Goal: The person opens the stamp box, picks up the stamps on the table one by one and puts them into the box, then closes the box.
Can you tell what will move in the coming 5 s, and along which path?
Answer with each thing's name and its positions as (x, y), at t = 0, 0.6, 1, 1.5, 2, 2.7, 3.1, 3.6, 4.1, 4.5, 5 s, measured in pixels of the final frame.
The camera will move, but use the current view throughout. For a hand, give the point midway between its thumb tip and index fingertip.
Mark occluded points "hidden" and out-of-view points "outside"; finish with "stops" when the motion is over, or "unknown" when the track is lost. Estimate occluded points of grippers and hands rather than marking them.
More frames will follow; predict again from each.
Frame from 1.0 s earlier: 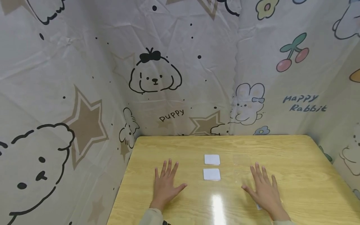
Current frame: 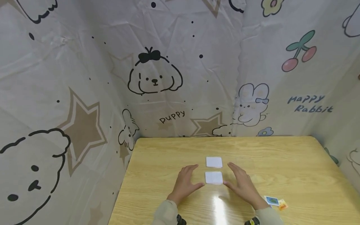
white stamp box base: (214, 178) (214, 178) (214, 178) (214, 178) (214, 177) (212, 178) (210, 178) (212, 177) (213, 171) (215, 170) (217, 169)
left hand: (200, 172) (205, 173) (206, 174) (206, 175) (207, 176) (205, 177) (203, 176) (204, 175) (206, 169) (207, 168) (208, 167)
right hand: (224, 171) (217, 175) (218, 175) (219, 176) (217, 176) (215, 177) (214, 175) (215, 174) (216, 168) (219, 167) (221, 166)

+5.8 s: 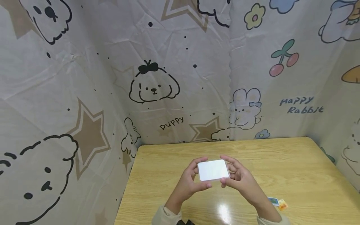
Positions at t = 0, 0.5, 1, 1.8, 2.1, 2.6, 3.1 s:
right hand: (219, 166) (225, 167) (244, 164) (279, 178) (282, 189) (278, 200) (275, 207)

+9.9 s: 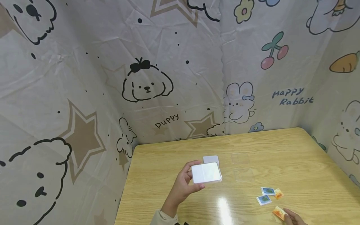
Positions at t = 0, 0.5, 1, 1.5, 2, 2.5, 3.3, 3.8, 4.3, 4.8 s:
orange and yellow stamp: (280, 214) (280, 203) (277, 189) (267, 176) (258, 167) (246, 160) (222, 167) (214, 169) (208, 171) (205, 172)
right hand: (282, 204) (280, 196) (278, 184) (269, 172) (260, 163) (249, 156) (224, 161) (216, 162) (210, 165) (208, 166)

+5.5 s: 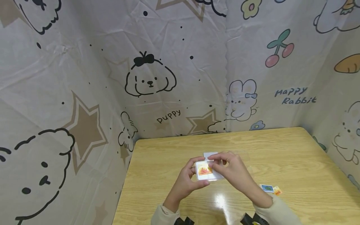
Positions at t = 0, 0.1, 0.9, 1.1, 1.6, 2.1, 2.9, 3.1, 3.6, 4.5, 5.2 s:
right hand: (207, 161) (207, 161) (220, 155) (231, 153) (261, 151) (284, 153) (283, 172) (281, 175) (279, 183) (273, 187) (275, 188)

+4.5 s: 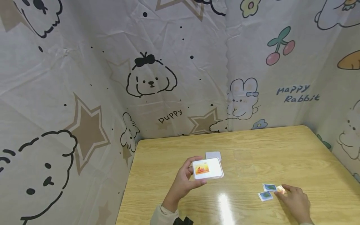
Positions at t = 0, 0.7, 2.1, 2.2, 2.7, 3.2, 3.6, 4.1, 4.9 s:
orange and yellow stamp: (281, 189) (283, 190) (283, 172) (282, 168) (280, 159) (271, 151) (261, 149) (249, 150) (222, 164)
right hand: (275, 186) (278, 187) (283, 169) (282, 166) (280, 156) (272, 150) (262, 148) (250, 148) (223, 159)

